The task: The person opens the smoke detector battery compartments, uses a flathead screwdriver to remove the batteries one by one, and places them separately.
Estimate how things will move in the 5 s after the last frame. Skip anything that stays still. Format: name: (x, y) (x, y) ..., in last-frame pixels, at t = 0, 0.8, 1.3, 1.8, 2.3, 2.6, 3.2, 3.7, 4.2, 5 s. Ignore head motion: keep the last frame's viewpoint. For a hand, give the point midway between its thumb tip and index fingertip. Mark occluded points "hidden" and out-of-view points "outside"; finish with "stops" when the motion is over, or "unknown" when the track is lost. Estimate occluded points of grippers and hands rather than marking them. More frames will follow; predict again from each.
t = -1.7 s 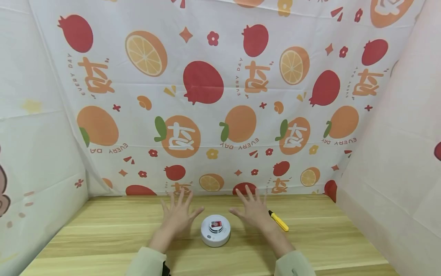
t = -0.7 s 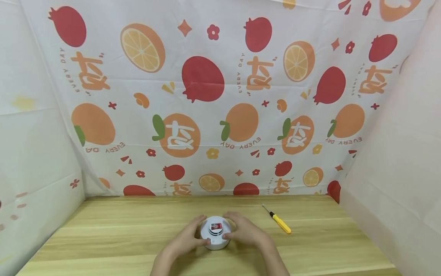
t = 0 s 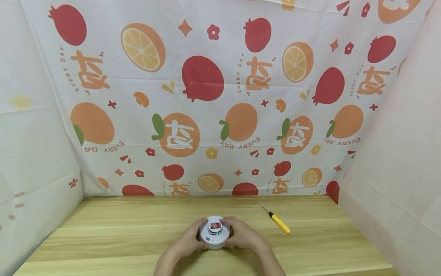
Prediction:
round white smoke detector: (214, 232) (215, 231) (216, 223) (219, 227) (219, 231) stops
left hand: (196, 235) (197, 232) (195, 222) (196, 225) (202, 233) stops
right hand: (209, 234) (209, 232) (213, 222) (215, 220) (217, 228) (216, 230) (216, 233) (219, 229) (209, 223) (204, 232)

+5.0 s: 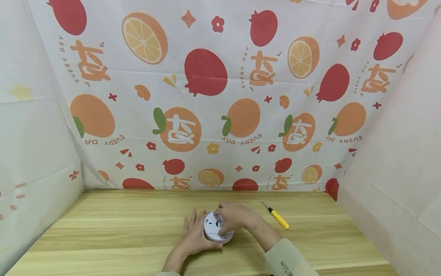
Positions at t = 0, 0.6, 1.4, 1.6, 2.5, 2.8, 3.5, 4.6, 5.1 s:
white oblong mounting plate: (218, 225) (218, 223) (218, 226) (219, 226) (218, 225) (218, 224) (230, 200) (245, 212) (244, 212)
right hand: (204, 227) (206, 228) (205, 228) (204, 228) (204, 227) (204, 227) (219, 203) (233, 213) (245, 205)

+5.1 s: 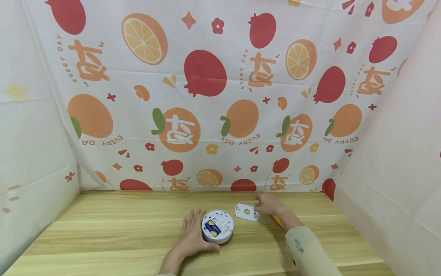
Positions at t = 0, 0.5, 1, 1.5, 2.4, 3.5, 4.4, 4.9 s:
yellow-handled screwdriver: (277, 219) (276, 217) (271, 207) (250, 206) (242, 220) (236, 218) (236, 216) (242, 219)
right hand: (243, 206) (262, 217) (258, 212) (240, 211) (234, 221) (229, 219) (228, 218) (233, 220)

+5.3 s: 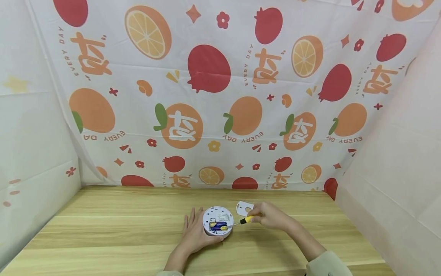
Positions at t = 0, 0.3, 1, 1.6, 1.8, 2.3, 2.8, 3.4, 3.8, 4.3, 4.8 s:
yellow-handled screwdriver: (248, 219) (249, 221) (250, 222) (251, 220) (252, 219) (250, 211) (236, 210) (236, 202) (242, 205) (245, 203) (246, 207)
right hand: (237, 221) (238, 223) (239, 224) (241, 222) (241, 222) (239, 214) (222, 220) (223, 211) (229, 214) (232, 208) (234, 211)

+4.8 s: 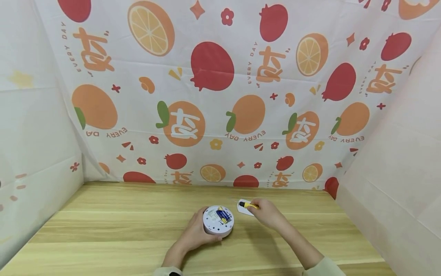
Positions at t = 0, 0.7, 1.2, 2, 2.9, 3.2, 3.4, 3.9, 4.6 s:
yellow-handled screwdriver: (248, 205) (244, 215) (243, 217) (240, 215) (246, 228) (247, 229) (246, 229) (243, 219) (242, 225)
right hand: (236, 210) (234, 220) (234, 221) (234, 216) (235, 232) (234, 233) (234, 233) (235, 222) (233, 230)

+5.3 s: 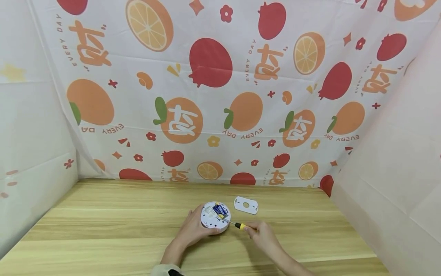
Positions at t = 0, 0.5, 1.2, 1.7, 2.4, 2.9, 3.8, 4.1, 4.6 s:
yellow-handled screwdriver: (243, 226) (243, 227) (243, 226) (249, 222) (274, 200) (273, 204) (275, 208) stops
right hand: (231, 230) (232, 231) (232, 230) (238, 226) (265, 205) (267, 210) (222, 201) (210, 215) (209, 219)

